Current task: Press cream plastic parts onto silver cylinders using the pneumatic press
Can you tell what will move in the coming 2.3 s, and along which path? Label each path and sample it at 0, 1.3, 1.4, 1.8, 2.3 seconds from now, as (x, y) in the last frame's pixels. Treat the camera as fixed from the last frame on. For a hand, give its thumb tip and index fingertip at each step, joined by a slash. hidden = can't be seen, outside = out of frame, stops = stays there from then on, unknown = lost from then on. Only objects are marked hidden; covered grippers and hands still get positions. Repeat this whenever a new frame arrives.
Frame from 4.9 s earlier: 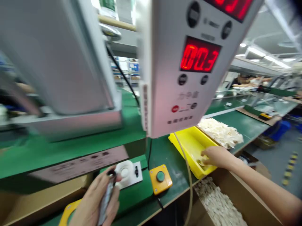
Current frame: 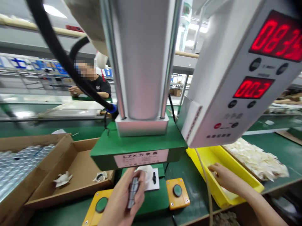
left hand: (137, 166)/(143, 179) (120, 188)/(120, 189) (121, 189)/(121, 190) (122, 190)/(124, 191) (122, 192)/(125, 192)

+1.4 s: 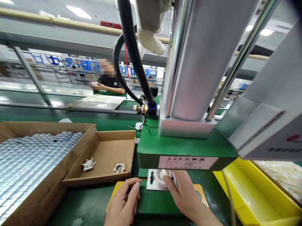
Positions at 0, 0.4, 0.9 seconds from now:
right hand: (167, 177)/(164, 175) (169, 176)/(162, 170) (169, 188)/(165, 176)

